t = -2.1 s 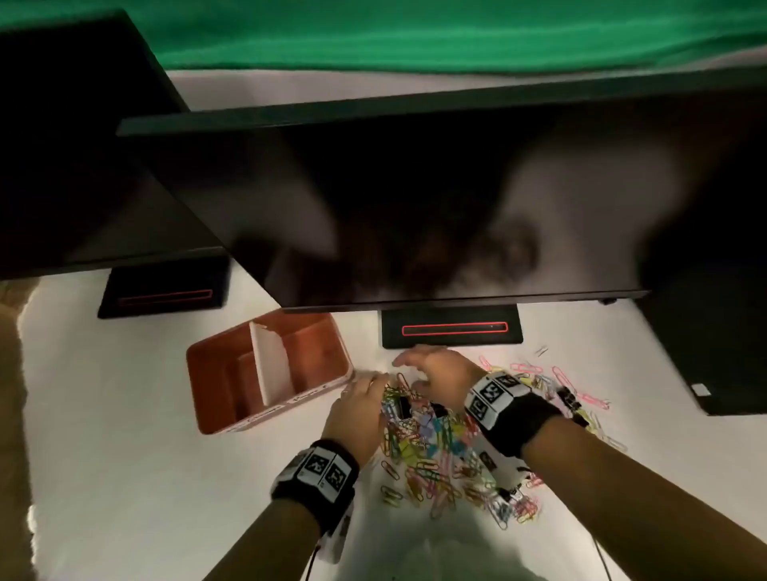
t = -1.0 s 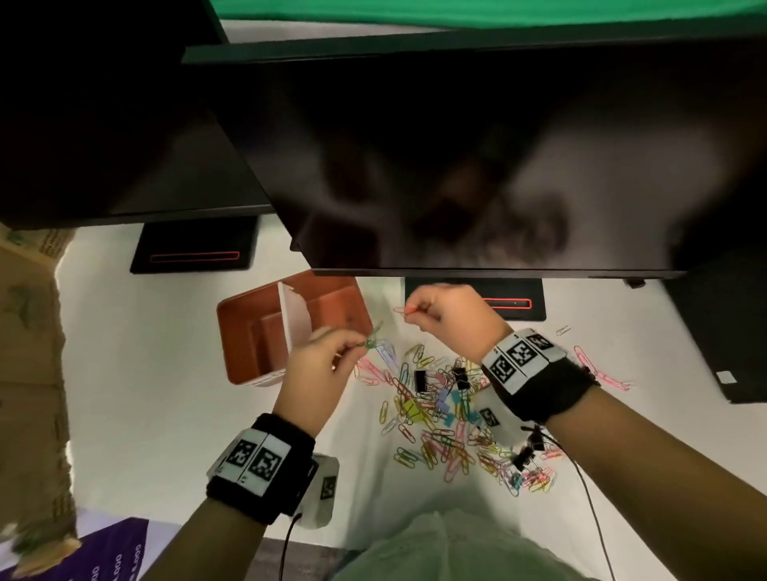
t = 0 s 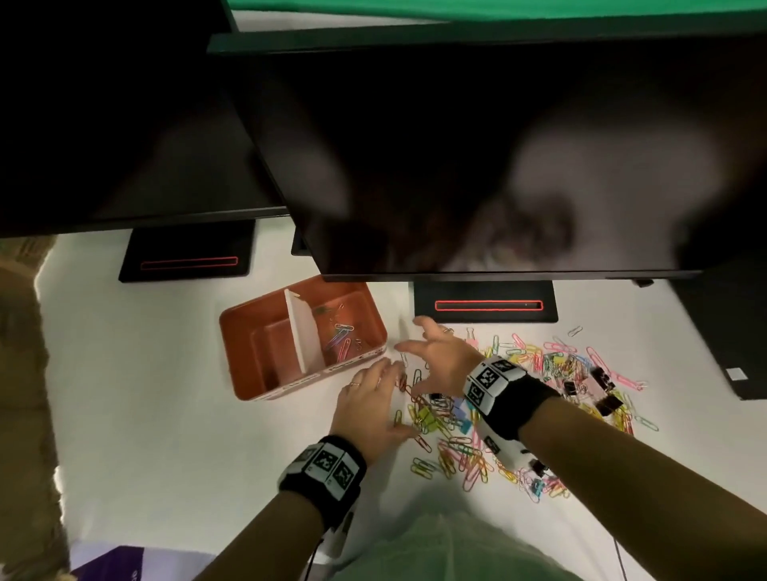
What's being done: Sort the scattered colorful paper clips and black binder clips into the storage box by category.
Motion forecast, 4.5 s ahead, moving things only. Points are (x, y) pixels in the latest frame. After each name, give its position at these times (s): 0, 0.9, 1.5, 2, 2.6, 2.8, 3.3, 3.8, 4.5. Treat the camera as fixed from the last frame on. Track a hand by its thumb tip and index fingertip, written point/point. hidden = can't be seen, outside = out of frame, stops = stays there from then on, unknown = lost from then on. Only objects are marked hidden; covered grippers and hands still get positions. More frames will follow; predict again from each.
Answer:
large pink paper clip: hidden (396, 391) (395, 398) (342, 325) stops
small bunch of mixed paper clips: hidden hidden (417, 380) (370, 320) (347, 346) hidden hidden hidden hidden
left hand: (421, 425)/(401, 361) (392, 400)/(390, 388) (385, 397)/(388, 397) (324, 338)/(329, 341) (408, 408)/(408, 375) (423, 416)/(412, 374) (402, 394)/(404, 388) (397, 396)/(402, 396) (416, 401)/(420, 397)
right hand: (410, 390)/(396, 346) (420, 389)/(414, 382) (415, 381)/(412, 380) (355, 306)/(354, 297) (440, 345)/(420, 338) (440, 366)/(421, 354) (443, 371)/(437, 370) (444, 373)/(439, 373) (452, 380)/(442, 372)

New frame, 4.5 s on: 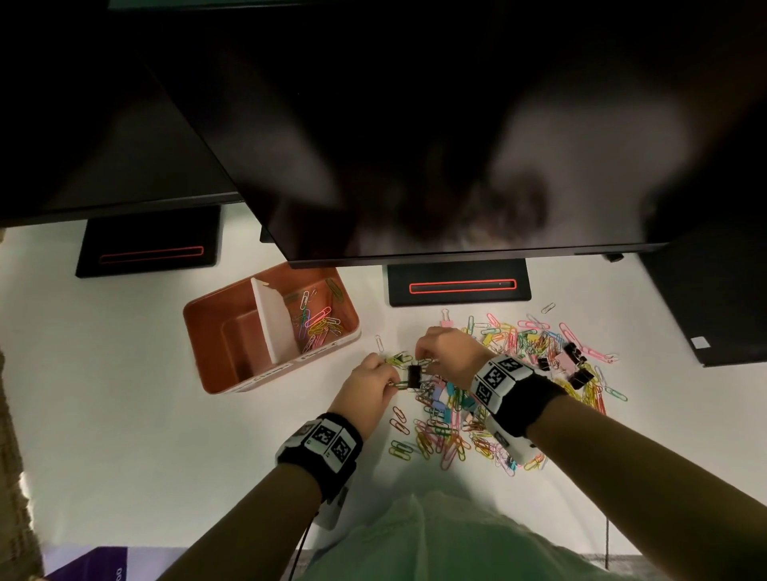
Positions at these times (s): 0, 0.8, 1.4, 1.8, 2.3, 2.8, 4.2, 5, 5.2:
lime green binder clip: (399, 359) (399, 359) (399, 359) (392, 353) (397, 323) stops
green paper clip: (400, 385) (391, 390) (317, 321) hidden hidden hidden hidden hidden hidden
yellow and green paper clips: hidden hidden hidden hidden hidden hidden (451, 359) (431, 353) (436, 357)
left hand: (393, 385)/(396, 381) (377, 390)/(382, 389) (315, 335)/(314, 313) (376, 377)/(384, 341) (393, 367)/(393, 344) (403, 358)/(407, 349) (427, 360)/(425, 356) (418, 364)/(412, 362) (416, 363)/(410, 358)
right hand: (428, 362)/(417, 355) (426, 353)/(416, 352) (335, 301)/(324, 290) (385, 357)/(393, 352) (438, 304)/(429, 302) (464, 339)/(453, 329) (457, 356)/(453, 350) (443, 351)/(431, 346) (451, 350)/(439, 353)

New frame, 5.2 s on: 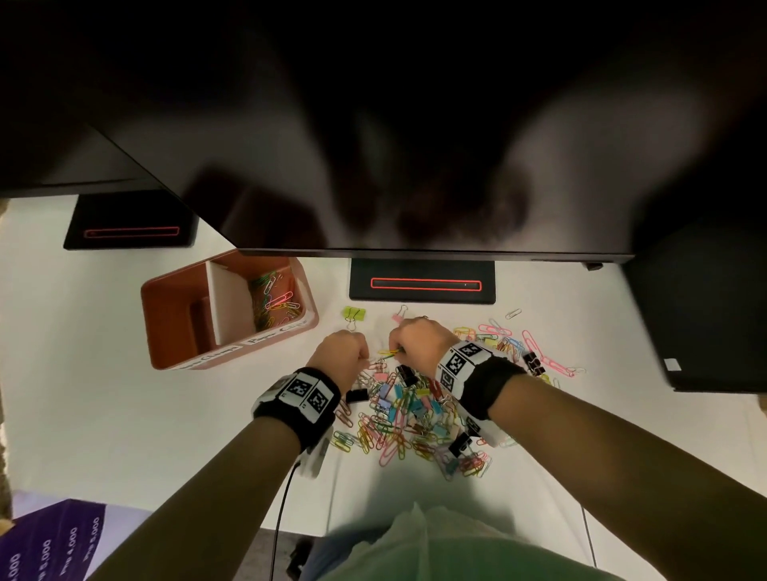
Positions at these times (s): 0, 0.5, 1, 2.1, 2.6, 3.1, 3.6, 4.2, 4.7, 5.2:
black binder clip: (357, 395) (357, 395) hidden (338, 378) (331, 355) stops
yellow and green paper clips: (388, 353) (385, 338) (254, 280) hidden hidden hidden hidden hidden hidden hidden
small bunch of pink paper clips: hidden hidden hidden hidden hidden hidden hidden hidden (363, 409) (353, 394)
left hand: (368, 357)/(364, 353) (360, 356)/(357, 355) (250, 300)/(246, 283) (336, 385)/(345, 352) (355, 445)/(351, 390) (335, 396)/(340, 393) (315, 376)/(319, 374) (314, 388)/(311, 356) (372, 430)/(361, 393) (340, 394)/(354, 384)
right hand: (403, 348)/(393, 349) (392, 333)/(390, 331) (253, 292)/(258, 268) (385, 364)/(382, 355) (362, 395)/(358, 358) (376, 383)/(371, 380) (340, 339)/(339, 338) (345, 340)/(346, 332) (390, 400)/(385, 378) (394, 393)/(394, 389)

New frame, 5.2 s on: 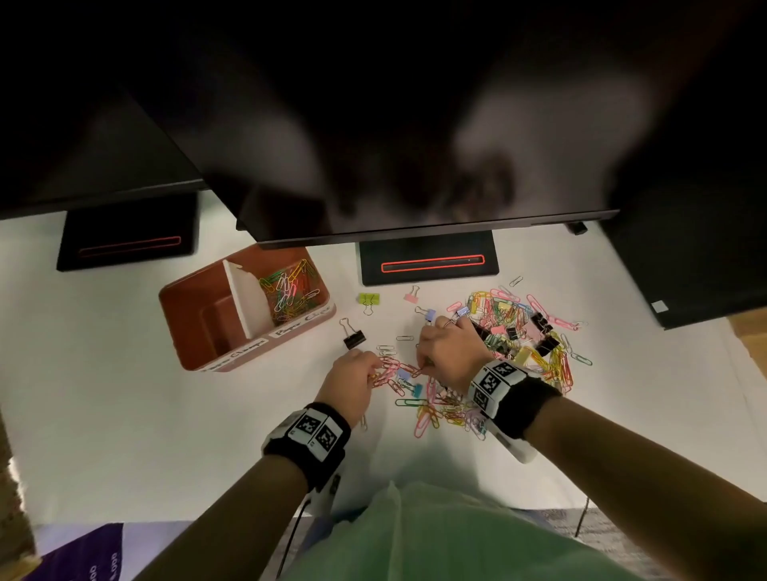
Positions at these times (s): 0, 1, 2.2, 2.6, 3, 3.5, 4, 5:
small bunch of pink paper clips: (381, 374) (364, 358) (268, 286) hidden hidden hidden hidden hidden
small bunch of red and white paper clips: hidden (386, 356) (284, 274) hidden hidden hidden hidden hidden
left hand: (369, 374)/(380, 364) (354, 365)/(358, 358) (269, 296)/(269, 268) (367, 419)/(357, 361) (357, 383)/(360, 365) (355, 377)/(352, 376) (375, 362)/(382, 345) (364, 373)/(366, 375)
right hand: (421, 365)/(419, 363) (396, 364)/(379, 338) (277, 290)/(278, 256) (419, 345)/(405, 328) (410, 354)/(397, 336) (400, 344)/(397, 345) (410, 336)/(400, 329) (422, 379)/(411, 370)

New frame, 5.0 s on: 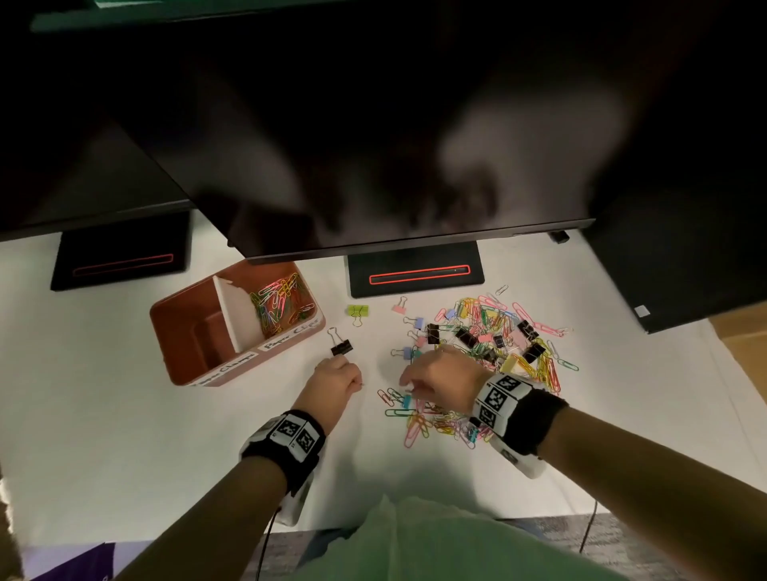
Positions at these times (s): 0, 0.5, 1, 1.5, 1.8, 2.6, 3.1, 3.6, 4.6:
small bunch of yellow and red paper clips: hidden hidden (368, 386) (305, 329) (261, 289) hidden hidden hidden hidden
large green paper clip: (398, 413) (398, 413) (392, 416) (322, 349) (273, 302) hidden hidden hidden hidden
left hand: (354, 384)/(355, 386) (386, 392)/(393, 375) (363, 383)/(361, 381) (330, 360)/(332, 362) (254, 292)/(252, 285) (454, 311)/(458, 293) (455, 337)/(449, 305) (448, 334)/(449, 314) (433, 315)/(433, 315)
right hand: (410, 388)/(399, 380) (413, 392)/(398, 373) (404, 403)/(399, 404) (391, 390)/(381, 390) (282, 310)/(282, 298) (512, 300)/(513, 283) (484, 325)/(479, 299) (486, 325)/(484, 317) (478, 306)/(474, 307)

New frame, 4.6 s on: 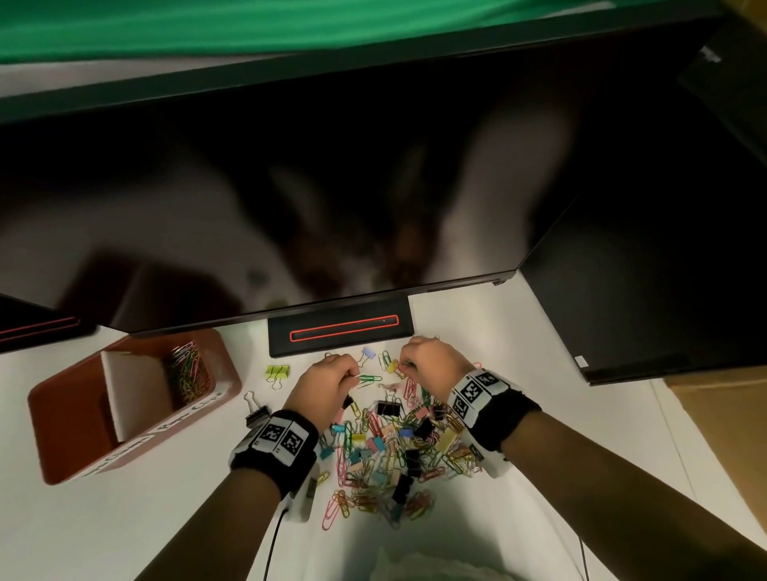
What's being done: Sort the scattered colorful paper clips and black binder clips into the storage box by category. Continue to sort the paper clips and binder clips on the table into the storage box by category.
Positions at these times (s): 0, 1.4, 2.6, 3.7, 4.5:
left hand: (355, 376)/(355, 376) (185, 397)/(188, 380) (362, 384)/(362, 374) (377, 372)/(380, 362) (387, 370)/(389, 373)
right hand: (404, 363)/(403, 363) (213, 392)/(209, 373) (415, 344)/(411, 336) (451, 336)/(439, 324) (470, 360)/(465, 357)

